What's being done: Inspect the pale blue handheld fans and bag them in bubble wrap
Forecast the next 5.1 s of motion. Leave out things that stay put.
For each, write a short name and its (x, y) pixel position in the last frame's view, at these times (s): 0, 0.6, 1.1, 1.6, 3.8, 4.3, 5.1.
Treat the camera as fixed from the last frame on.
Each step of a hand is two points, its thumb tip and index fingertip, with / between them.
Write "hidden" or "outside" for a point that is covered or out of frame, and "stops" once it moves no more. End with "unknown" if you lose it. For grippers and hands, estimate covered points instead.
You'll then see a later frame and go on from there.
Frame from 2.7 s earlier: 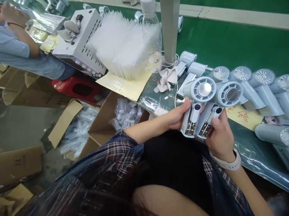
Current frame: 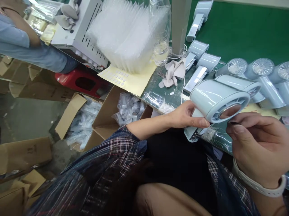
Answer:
pale blue handheld fan: (210, 108) (211, 105) (212, 106) (235, 93) (215, 213) (264, 203) hidden
pale blue handheld fan: (239, 90) (241, 96) (240, 91) (273, 105) hidden outside outside
left hand: (177, 136)/(179, 121) (171, 112)/(182, 117) (179, 127)/(175, 121) (186, 100)/(189, 95) (153, 168)/(164, 159) unknown

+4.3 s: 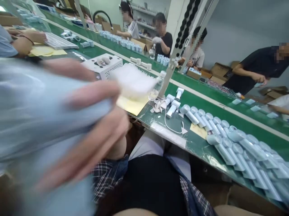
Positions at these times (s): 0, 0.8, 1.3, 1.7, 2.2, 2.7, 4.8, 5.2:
pale blue handheld fan: (181, 137) (190, 123) hidden hidden hidden hidden hidden hidden
pale blue handheld fan: (198, 146) (200, 134) hidden hidden hidden hidden hidden hidden
pale blue handheld fan: (173, 107) (173, 107) (170, 113) (171, 99) (164, 103) (160, 101) hidden (169, 108)
pale blue handheld fan: (179, 94) (179, 94) (179, 94) (174, 95) (167, 97) (164, 96) (175, 102) (179, 108)
white charging cable: (171, 128) (171, 128) (171, 128) (171, 128) (171, 128) (158, 123) stops

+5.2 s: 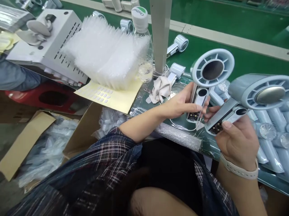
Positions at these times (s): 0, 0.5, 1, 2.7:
pale blue handheld fan: (205, 85) (203, 82) (203, 84) (210, 90)
pale blue handheld fan: (246, 105) (230, 101) (231, 103) (237, 104)
left hand: (175, 107)/(178, 90) (177, 114)/(175, 97) (176, 112)/(172, 98) (178, 101)/(169, 93)
right hand: (189, 121)/(192, 112) (180, 118)/(185, 107) (185, 121)/(186, 111) (208, 108)/(196, 104)

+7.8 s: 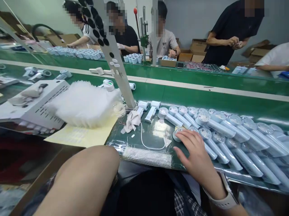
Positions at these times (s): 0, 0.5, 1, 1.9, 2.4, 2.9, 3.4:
pale blue handheld fan: (186, 140) (186, 140) (186, 140) (186, 140) (167, 138) (157, 134) (167, 135)
bubble wrap bag: hidden hidden hidden (96, 106) (136, 120) (137, 126) (139, 125)

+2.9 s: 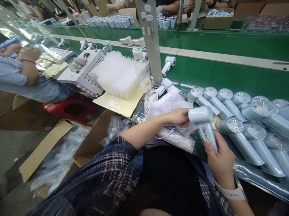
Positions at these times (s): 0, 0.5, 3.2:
pale blue handheld fan: (205, 125) (218, 130) hidden
pale blue handheld fan: (241, 138) (241, 138) (249, 143)
left hand: (159, 120)/(163, 119) (165, 128)/(165, 122) (154, 122)/(159, 122)
right hand: (172, 138)/(175, 132) (190, 145)/(192, 140) (213, 151)/(218, 153)

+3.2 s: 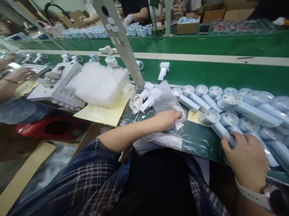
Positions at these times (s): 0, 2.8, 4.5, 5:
pale blue handheld fan: (235, 127) (206, 113) hidden hidden
pale blue handheld fan: hidden hidden outside (235, 118)
left hand: (141, 121)/(145, 120) (150, 124)/(153, 120) (143, 100)/(147, 94) (74, 90)/(70, 96)
right hand: (194, 139)/(199, 140) (179, 133)/(183, 132) unknown

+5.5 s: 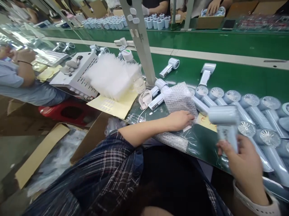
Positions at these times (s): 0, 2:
pale blue handheld fan: (170, 67) (190, 72)
left hand: (159, 126)/(162, 123) (151, 80)/(150, 76)

